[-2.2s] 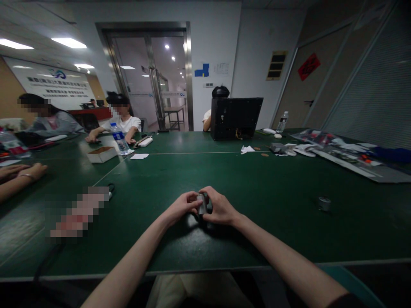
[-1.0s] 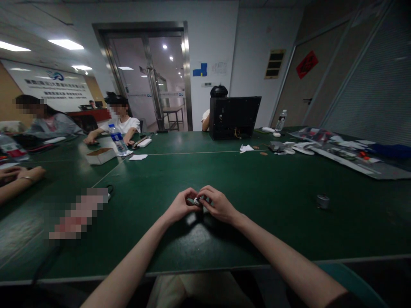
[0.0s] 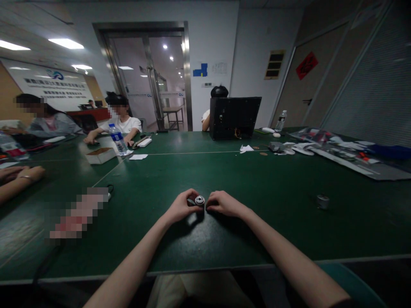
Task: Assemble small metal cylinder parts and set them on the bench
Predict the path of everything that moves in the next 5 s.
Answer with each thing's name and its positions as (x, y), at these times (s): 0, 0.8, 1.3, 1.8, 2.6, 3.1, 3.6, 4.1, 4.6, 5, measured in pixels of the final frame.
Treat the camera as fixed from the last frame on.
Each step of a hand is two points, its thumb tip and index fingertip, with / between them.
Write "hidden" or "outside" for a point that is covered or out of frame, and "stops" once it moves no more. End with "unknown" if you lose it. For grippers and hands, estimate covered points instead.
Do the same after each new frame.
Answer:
larger metal cylinder: (200, 204) (200, 205) (216, 203) (349, 229) (360, 233) stops
tiny metal insert: hidden hidden hidden (208, 210) (208, 210) (208, 210) hidden hidden hidden (193, 212)
left hand: (202, 210)/(201, 199) (200, 216)/(200, 202) (197, 227)/(192, 205) (192, 231)/(188, 216) (190, 234)/(188, 226) (190, 234)/(187, 227) stops
right hand: (208, 209)/(206, 209) (205, 212)/(199, 201) (214, 212)/(215, 202) (345, 231)/(352, 225) (363, 241)/(395, 234) (219, 226)/(218, 209) (204, 215)/(202, 216) (203, 210)/(200, 206) (193, 208)/(195, 210) (194, 215)/(193, 210)

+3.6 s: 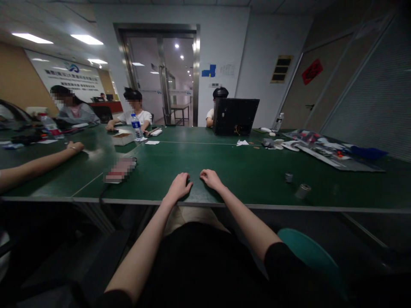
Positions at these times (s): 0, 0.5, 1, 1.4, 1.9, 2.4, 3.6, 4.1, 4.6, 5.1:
right hand: (201, 176)/(200, 177) (201, 174)/(200, 171) (195, 168)/(196, 172) (195, 172)/(194, 171) (195, 169)/(194, 170) (195, 170)/(194, 171) (311, 184)/(316, 186) (306, 185)/(310, 186) (306, 185)/(312, 186) unknown

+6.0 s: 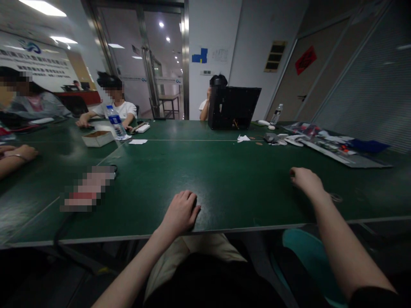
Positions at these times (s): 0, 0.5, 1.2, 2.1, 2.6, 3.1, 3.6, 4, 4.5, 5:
smaller metal cylinder: (293, 175) (218, 182) (206, 189) (204, 192) (205, 192) (204, 191) (202, 192) (202, 193) (203, 192) (200, 197)
left hand: (200, 206)/(198, 201) (199, 207)/(198, 202) (199, 205)/(198, 200) (199, 205)/(201, 192) (199, 205)/(202, 192) (199, 205)/(202, 194) (199, 205)/(201, 197) (199, 205)/(201, 196) (199, 206)/(201, 193) (200, 202)/(198, 200)
right hand: (292, 178)/(290, 175) (223, 185)/(215, 182) (206, 194)/(203, 185) (205, 199)/(200, 184) (205, 199)/(201, 183) (205, 198)/(201, 182) (205, 199)/(200, 185) (206, 199)/(200, 189) (205, 198)/(202, 189) (202, 204)/(199, 194)

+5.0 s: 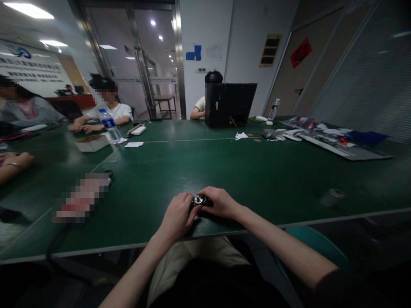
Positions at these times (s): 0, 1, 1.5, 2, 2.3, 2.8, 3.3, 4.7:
left hand: (199, 206)/(197, 204) (200, 205)/(199, 197) (199, 206)/(200, 194) (197, 205)/(200, 192) (199, 207)/(201, 192) (197, 205)/(199, 191) (197, 205)/(201, 196) (196, 204)/(197, 192)
right hand: (201, 208)/(197, 198) (204, 210)/(199, 190) (206, 209)/(201, 187) (206, 207)/(201, 186) (207, 207)/(202, 185) (205, 207)/(201, 185) (205, 207)/(201, 185) (203, 206)/(197, 186)

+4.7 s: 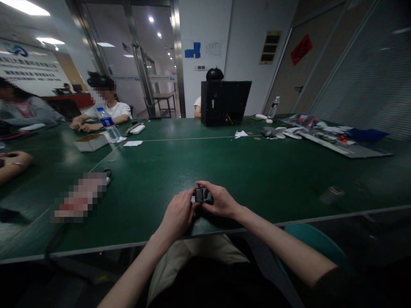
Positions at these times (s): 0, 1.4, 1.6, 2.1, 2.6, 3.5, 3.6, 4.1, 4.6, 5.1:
smaller metal cylinder: (199, 195) (202, 191) (202, 191) (201, 191) (202, 192) (202, 192) (203, 192) (202, 192) (208, 185) (298, 175)
left hand: (196, 203)/(196, 191) (200, 210)/(206, 196) (200, 210)/(206, 196) (200, 210)/(204, 198) stops
right hand: (202, 205)/(197, 184) (206, 198)/(201, 182) (207, 195)/(201, 185) (206, 195)/(201, 187) (205, 189)/(202, 187) (212, 187)/(211, 187) (211, 190)/(211, 189) (212, 194)/(205, 183) (208, 189)/(208, 182) (296, 175)/(301, 175)

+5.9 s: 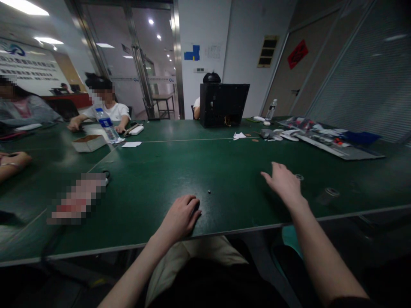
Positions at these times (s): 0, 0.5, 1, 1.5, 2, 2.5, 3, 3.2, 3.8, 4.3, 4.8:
larger metal cylinder: (328, 196) (328, 196) (328, 196) (328, 196) (328, 196) (328, 196) (328, 196) (328, 196) (328, 196) (300, 189) (209, 192)
tiny metal insert: (209, 191) (206, 186) (203, 181) (202, 180) (203, 181) hidden hidden hidden hidden hidden hidden
right hand: (262, 173)/(271, 166) (206, 193)/(205, 193) (206, 180)/(203, 182) (205, 180)/(202, 182) (205, 184)/(203, 182) (203, 193)/(204, 192) (305, 170)/(305, 168) (301, 175)/(300, 173) (310, 179)/(315, 174) (294, 189)/(296, 182) (209, 198)/(201, 180)

